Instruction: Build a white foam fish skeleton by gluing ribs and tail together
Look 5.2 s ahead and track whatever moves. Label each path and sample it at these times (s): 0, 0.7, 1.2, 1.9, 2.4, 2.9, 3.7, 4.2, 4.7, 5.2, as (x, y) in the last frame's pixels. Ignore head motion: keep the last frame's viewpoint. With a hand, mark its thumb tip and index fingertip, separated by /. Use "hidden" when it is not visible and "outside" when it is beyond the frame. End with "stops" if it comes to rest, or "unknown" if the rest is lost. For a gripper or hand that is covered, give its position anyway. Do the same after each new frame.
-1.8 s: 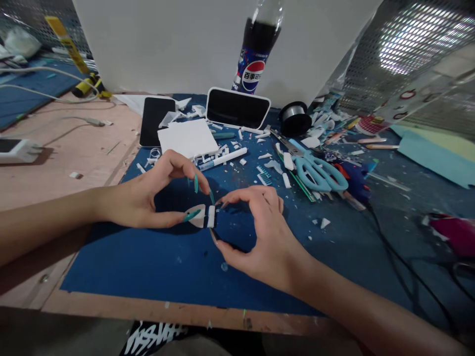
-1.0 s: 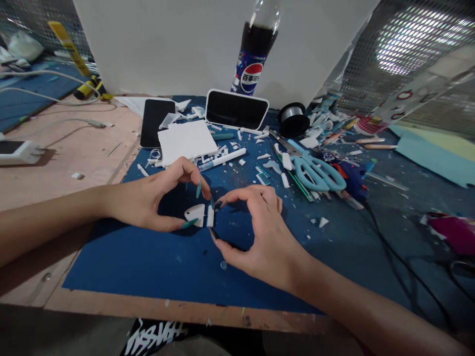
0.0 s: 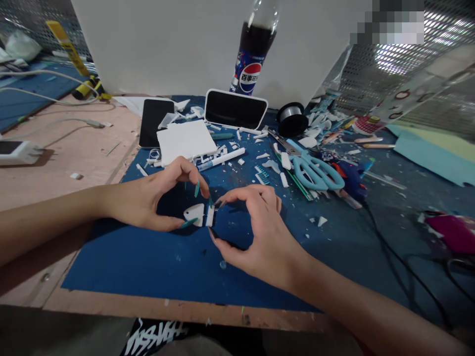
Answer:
right hand: (221, 232)/(225, 207) (221, 231)/(224, 208) (223, 227)/(226, 205) (240, 223)/(231, 201) (198, 290)/(219, 233) (188, 301)/(214, 234) (180, 304)/(208, 232) (215, 264)/(212, 230) (194, 286)/(211, 223) (191, 292)/(215, 218)

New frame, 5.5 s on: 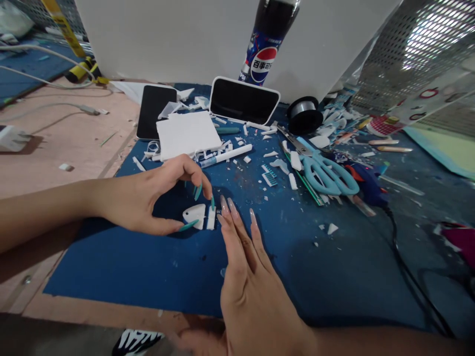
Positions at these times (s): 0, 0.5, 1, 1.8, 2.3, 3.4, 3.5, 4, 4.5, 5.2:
right hand: (178, 319)/(220, 220) (219, 271)/(224, 224) (210, 272)/(220, 222) (194, 285)/(217, 220) (185, 301)/(224, 217) (189, 304)/(228, 226) (183, 313)/(230, 223) (181, 314)/(224, 222) (183, 314)/(222, 222) (205, 282)/(216, 224)

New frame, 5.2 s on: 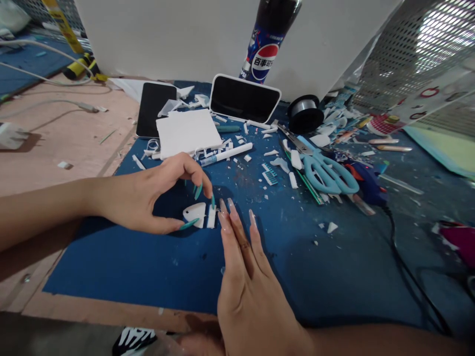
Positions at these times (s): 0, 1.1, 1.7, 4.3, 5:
right hand: (206, 280)/(217, 223) (215, 265)/(214, 230) (179, 312)/(211, 234) unknown

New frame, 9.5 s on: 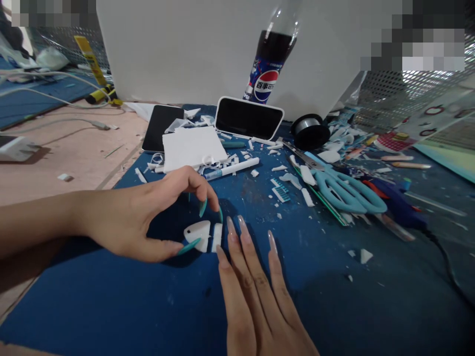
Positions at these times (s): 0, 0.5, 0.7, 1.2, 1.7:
white foam rib piece: (217, 237) (216, 238) (217, 238) (218, 241) (219, 253)
left hand: (181, 238)/(206, 207) (179, 244)/(205, 208) (179, 243)/(203, 208) (181, 243)/(202, 209) (213, 157)/(220, 162)

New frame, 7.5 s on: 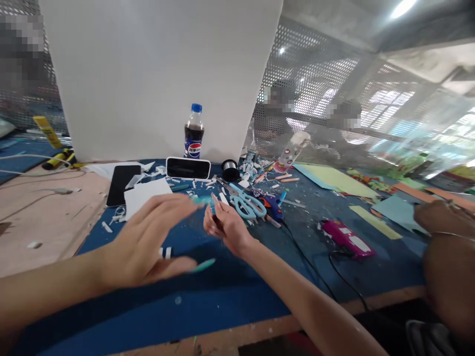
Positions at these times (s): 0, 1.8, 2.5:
blue hot glue gun: (272, 205) hidden (240, 186)
left hand: (197, 252)/(199, 201) (181, 202)/(182, 197) (177, 206)/(177, 183)

